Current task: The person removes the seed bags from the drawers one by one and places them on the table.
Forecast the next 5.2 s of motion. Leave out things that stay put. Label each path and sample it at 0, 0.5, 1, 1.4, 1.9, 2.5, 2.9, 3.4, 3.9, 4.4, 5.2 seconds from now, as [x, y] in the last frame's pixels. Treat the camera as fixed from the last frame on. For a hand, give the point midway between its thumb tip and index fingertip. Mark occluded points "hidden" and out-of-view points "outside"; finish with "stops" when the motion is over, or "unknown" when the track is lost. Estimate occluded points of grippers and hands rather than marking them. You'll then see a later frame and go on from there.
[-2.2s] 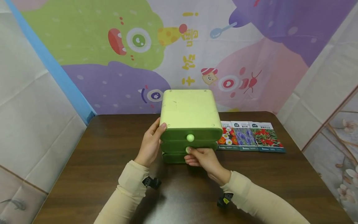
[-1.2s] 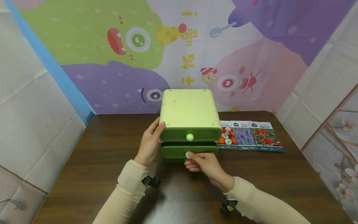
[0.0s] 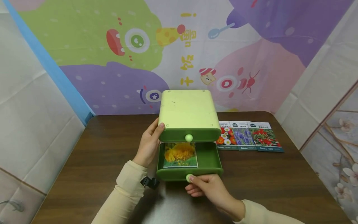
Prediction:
yellow sunflower seed packet: [181, 155] [181, 155] [181, 155] [181, 155] [181, 155] [181, 155] [181, 155] [181, 155] [181, 155] [180, 163] [177, 163]
right hand: [185, 176] [187, 184] [187, 189] [187, 193] [187, 195] [186, 207] [186, 192] [188, 157] [184, 158] [183, 159] [182, 160]

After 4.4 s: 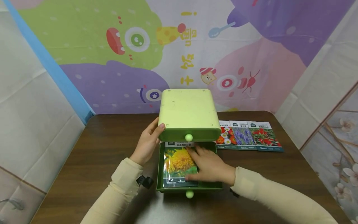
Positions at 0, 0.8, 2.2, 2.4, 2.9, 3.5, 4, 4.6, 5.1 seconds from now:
yellow sunflower seed packet: [180, 164] [178, 164] [177, 164] [178, 164] [181, 162] [189, 167] [198, 178] [218, 163] [245, 132]
right hand: [183, 159] [182, 160] [189, 152] [187, 157] [191, 156] [199, 160] [207, 169] [229, 156] [251, 133]

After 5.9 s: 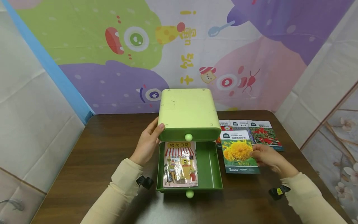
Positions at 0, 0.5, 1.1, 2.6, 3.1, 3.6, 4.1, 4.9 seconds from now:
yellow sunflower seed packet: [238, 152] [233, 165] [232, 167] [232, 170] [230, 165] stops
right hand: [243, 151] [237, 164] [238, 167] [239, 170] [237, 154] [230, 138] [216, 137] [185, 161]

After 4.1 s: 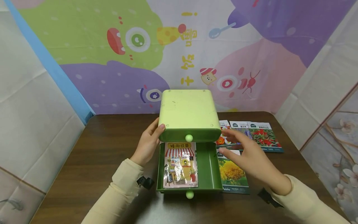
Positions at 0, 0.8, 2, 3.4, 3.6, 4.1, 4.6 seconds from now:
right hand: [216, 138] [185, 161] [181, 165] [186, 155] [187, 152] [191, 153] [190, 154]

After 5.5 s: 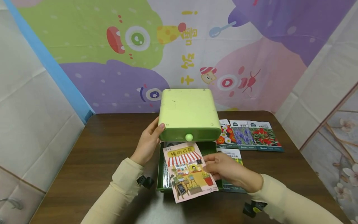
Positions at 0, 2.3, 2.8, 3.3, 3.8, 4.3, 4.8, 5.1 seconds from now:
pink illustrated seed packet: [189, 170] [257, 140] [261, 153] [261, 164] [259, 165] stops
right hand: [197, 163] [258, 140] [265, 155] [264, 164] [263, 164] [263, 166] [264, 165] [265, 162]

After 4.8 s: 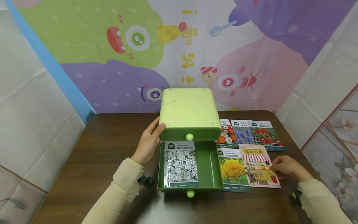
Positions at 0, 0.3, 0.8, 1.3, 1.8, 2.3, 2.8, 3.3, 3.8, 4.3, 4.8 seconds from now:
right hand: [265, 165] [266, 162] [257, 143] [240, 135] [205, 155] [189, 162] [186, 166] [184, 166] [186, 166] [184, 164] [184, 156]

